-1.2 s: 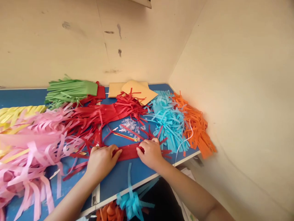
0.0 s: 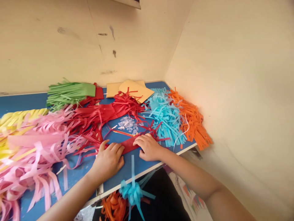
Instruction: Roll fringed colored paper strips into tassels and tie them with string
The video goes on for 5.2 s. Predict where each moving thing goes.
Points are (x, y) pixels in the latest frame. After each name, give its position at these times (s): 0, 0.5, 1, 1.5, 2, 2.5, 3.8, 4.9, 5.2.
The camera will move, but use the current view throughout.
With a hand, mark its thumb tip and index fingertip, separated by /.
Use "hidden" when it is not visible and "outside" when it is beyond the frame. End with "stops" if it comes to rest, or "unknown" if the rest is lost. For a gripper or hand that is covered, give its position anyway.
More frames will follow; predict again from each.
red fringed paper tassel: (129, 145) (129, 144) (129, 148) (129, 149) (128, 147) (128, 152) (127, 150) (130, 154) (130, 154)
left hand: (121, 154)/(124, 149) (124, 150)/(124, 150) (119, 154)/(119, 157) (120, 152)/(117, 159) (120, 153)/(125, 152) (114, 159)/(121, 157) (123, 151)/(124, 153) (117, 159)/(116, 163) (117, 158)/(121, 157)
right hand: (141, 151)/(134, 146) (135, 145)/(136, 144) (136, 142)/(140, 143) (135, 142)/(141, 142) (133, 148)/(134, 148) (136, 148)/(137, 150) (129, 150)/(130, 148) (140, 148)/(144, 148) (140, 147)/(140, 147)

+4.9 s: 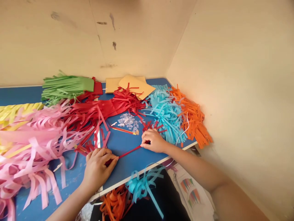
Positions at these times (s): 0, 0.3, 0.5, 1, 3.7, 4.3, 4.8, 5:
red fringed paper tassel: (130, 152) (130, 151) (132, 149) (131, 150) hidden (123, 203) (121, 209) (122, 212)
small clear plastic ring: hidden hidden hidden hidden hidden (132, 171) (129, 177) (130, 180)
left hand: (116, 156)/(115, 160) (117, 156)/(120, 154) (117, 156)/(126, 153) (120, 155)/(121, 155) unknown
right hand: (140, 145)/(143, 146) (140, 145)/(140, 144) (140, 144)/(139, 147) (142, 145)/(141, 146) (145, 125)/(142, 126) (132, 172)/(134, 169) (133, 176)/(131, 176) (131, 177)/(132, 176)

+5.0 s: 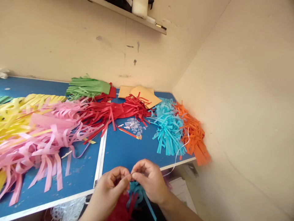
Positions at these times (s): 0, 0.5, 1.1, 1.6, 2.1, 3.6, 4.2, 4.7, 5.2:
red fringed paper tassel: (121, 204) (123, 200) (122, 199) (124, 188) (127, 196) hidden (118, 206) (121, 213) (116, 207)
white string: (182, 146) (182, 146) (182, 146) (182, 146) (182, 146) (184, 153) (131, 177) (177, 160) (179, 141)
small clear plastic ring: (131, 176) (134, 175) (133, 174) (134, 175) (137, 175) hidden (127, 180) hidden hidden
left hand: (132, 172)/(129, 184) (132, 176)/(132, 178) (132, 175)/(132, 176) (135, 179)/(133, 177) (130, 180)/(136, 179) unknown
right hand: (133, 174)/(133, 173) (134, 174)/(136, 172) (136, 172)/(135, 172) (136, 173)/(135, 175) (138, 175)/(137, 176) (186, 141)/(181, 142) (132, 178)/(130, 185) (238, 138)/(229, 143) (202, 118)/(203, 114)

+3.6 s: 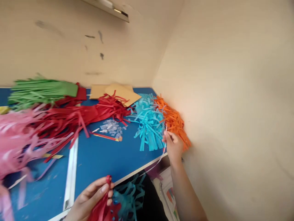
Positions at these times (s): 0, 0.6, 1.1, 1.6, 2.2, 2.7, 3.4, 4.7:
pink fringed paper tassel: (11, 134) (11, 134) (11, 134) (11, 134) (11, 134) (12, 140) (116, 165) (111, 162)
white string: (164, 147) (108, 189) (153, 158) (160, 137) (159, 133) stops
right hand: (163, 136)/(160, 138) (105, 191)/(103, 199) (200, 126)/(193, 132) (176, 111)/(178, 107) (87, 149)/(86, 149) outside/(5, 139) (140, 137)/(141, 126) (112, 178)/(105, 180)

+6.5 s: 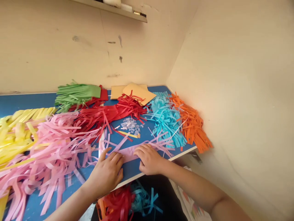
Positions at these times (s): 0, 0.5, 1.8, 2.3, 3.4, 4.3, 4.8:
pink fringed paper tassel: (129, 153) (127, 150) (129, 148) (130, 149) (131, 147) stops
left hand: (122, 163)/(125, 160) (118, 158)/(120, 156) (126, 152)/(124, 151) (116, 156)/(120, 156) (128, 151)/(127, 149) (121, 151)/(118, 152) (126, 150)/(129, 148)
right hand: (140, 162)/(133, 155) (137, 153)/(138, 150) (134, 145)/(136, 146) (140, 145)/(142, 146) (136, 144)/(139, 146) (139, 141)/(141, 143) (135, 145)/(137, 147)

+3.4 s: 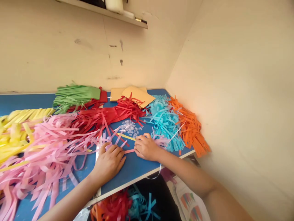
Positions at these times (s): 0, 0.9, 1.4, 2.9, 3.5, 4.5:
pink fringed paper tassel: (130, 151) (128, 151) (130, 150) (110, 199) (126, 196) (126, 194)
small clear plastic ring: hidden hidden hidden (135, 138) (145, 135) (134, 180)
left hand: (126, 154)/(125, 153) (119, 154)/(116, 156) (124, 154)/(128, 152) (99, 176)/(105, 181) (129, 169)/(129, 171) (134, 182)/(132, 178)
right hand: (135, 148)/(137, 149) (138, 145)/(140, 147) (133, 149)/(136, 151) (135, 141)/(134, 144) (147, 137)/(143, 136) (133, 178)/(133, 179)

